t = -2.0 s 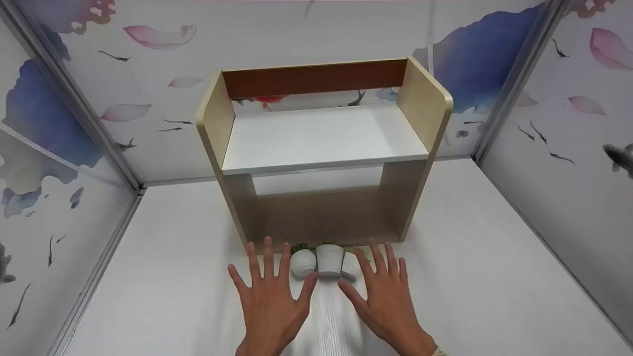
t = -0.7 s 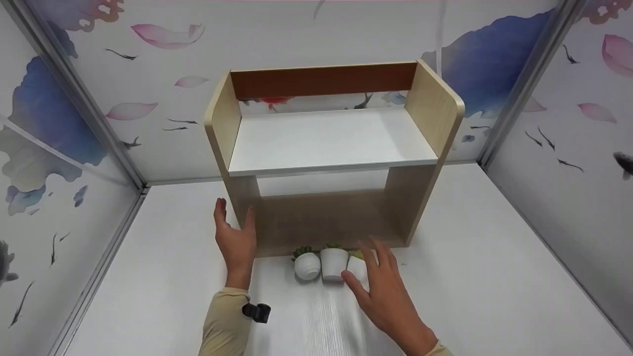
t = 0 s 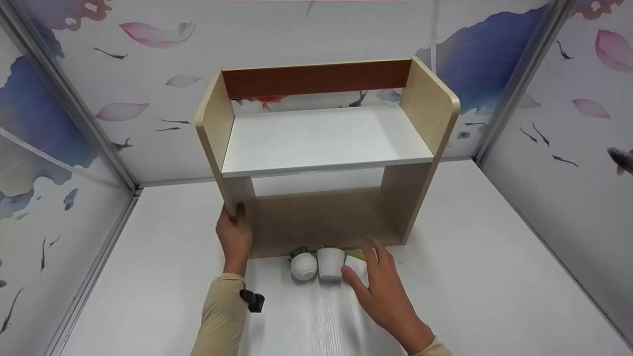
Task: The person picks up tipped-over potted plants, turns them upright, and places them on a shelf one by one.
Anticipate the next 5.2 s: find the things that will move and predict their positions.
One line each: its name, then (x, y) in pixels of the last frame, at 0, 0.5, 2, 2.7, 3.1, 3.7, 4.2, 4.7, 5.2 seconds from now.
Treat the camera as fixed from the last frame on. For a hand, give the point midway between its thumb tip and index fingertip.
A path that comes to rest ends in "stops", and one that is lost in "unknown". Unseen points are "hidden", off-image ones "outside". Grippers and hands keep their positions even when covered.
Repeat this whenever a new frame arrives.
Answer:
yellow-green succulent in square white pot: (355, 264) (355, 264) (354, 265) (355, 266) (360, 269) (368, 268) (373, 272) stops
right hand: (353, 253) (358, 250) (363, 260) (362, 263) (364, 266) (374, 263) (377, 268) stops

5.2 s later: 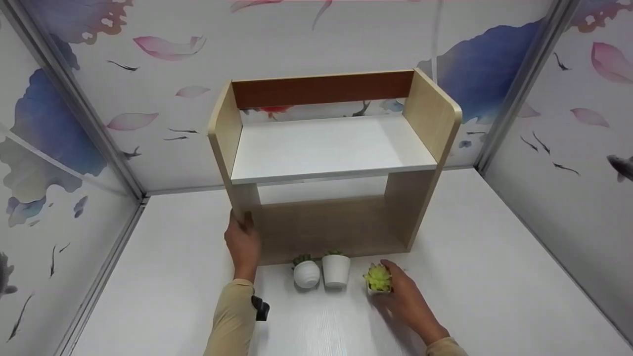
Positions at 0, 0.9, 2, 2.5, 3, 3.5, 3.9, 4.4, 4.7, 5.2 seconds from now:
yellow-green succulent in square white pot: (379, 281) (382, 274) (396, 257) (399, 240) (404, 218) (404, 191) (403, 175) (403, 150) (397, 142) (389, 138)
right hand: (381, 278) (383, 272) (396, 255) (399, 241) (405, 218) (405, 193) (406, 177) (404, 150) (398, 142) (391, 139)

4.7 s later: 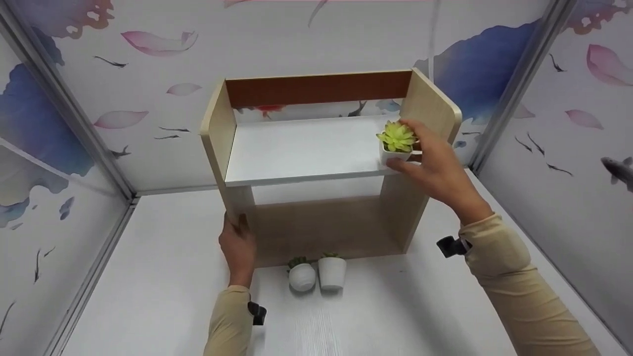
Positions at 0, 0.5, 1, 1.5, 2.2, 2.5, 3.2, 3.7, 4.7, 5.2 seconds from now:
yellow-green succulent in square white pot: (397, 144) (388, 140) stops
right hand: (397, 144) (389, 140) (386, 138) (386, 138) (388, 135) (393, 129) (392, 130) (380, 163) (355, 209) (349, 223)

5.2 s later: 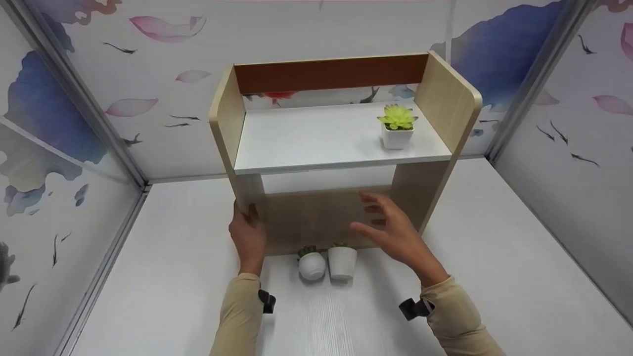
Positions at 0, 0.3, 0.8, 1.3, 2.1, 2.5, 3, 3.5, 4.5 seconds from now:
green succulent in tapered round white pot: (342, 261) (342, 261) (342, 261) (341, 262) (342, 261) (346, 261) (352, 268) (353, 273) (353, 276)
right hand: (360, 213) (358, 221) (358, 239) (352, 246) (349, 253) (353, 254) (357, 262) (357, 274) (358, 271)

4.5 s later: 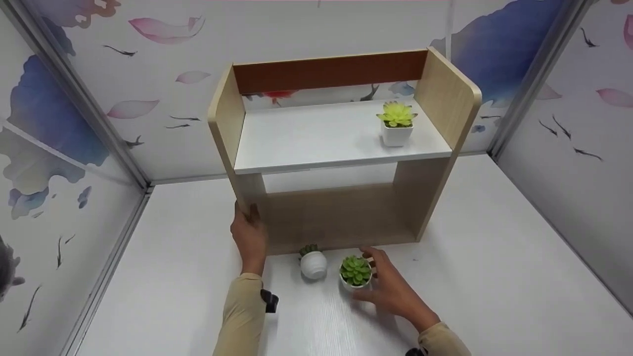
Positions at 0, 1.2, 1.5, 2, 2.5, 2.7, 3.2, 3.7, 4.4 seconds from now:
green succulent in tapered round white pot: (355, 274) (358, 270) (359, 265) (359, 253) (360, 221) (360, 196) (364, 149) (360, 114) (350, 114)
right hand: (360, 269) (359, 268) (359, 264) (361, 251) (362, 219) (363, 196) (369, 147) (364, 111) (353, 111)

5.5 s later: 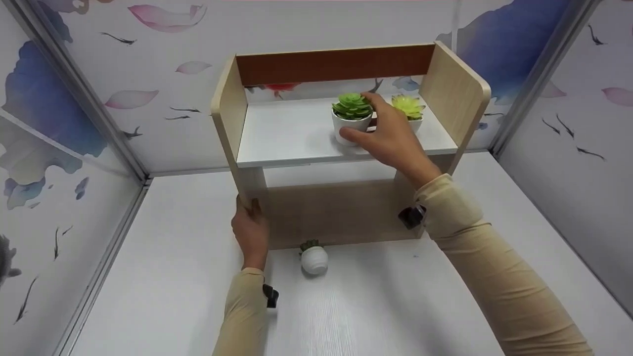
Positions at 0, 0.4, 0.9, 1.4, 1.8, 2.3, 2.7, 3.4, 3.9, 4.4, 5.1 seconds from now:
right hand: (356, 116) (356, 112) (361, 101) (363, 105) (366, 123) (355, 161) (344, 197) (333, 222) (327, 234) (320, 245) (319, 252)

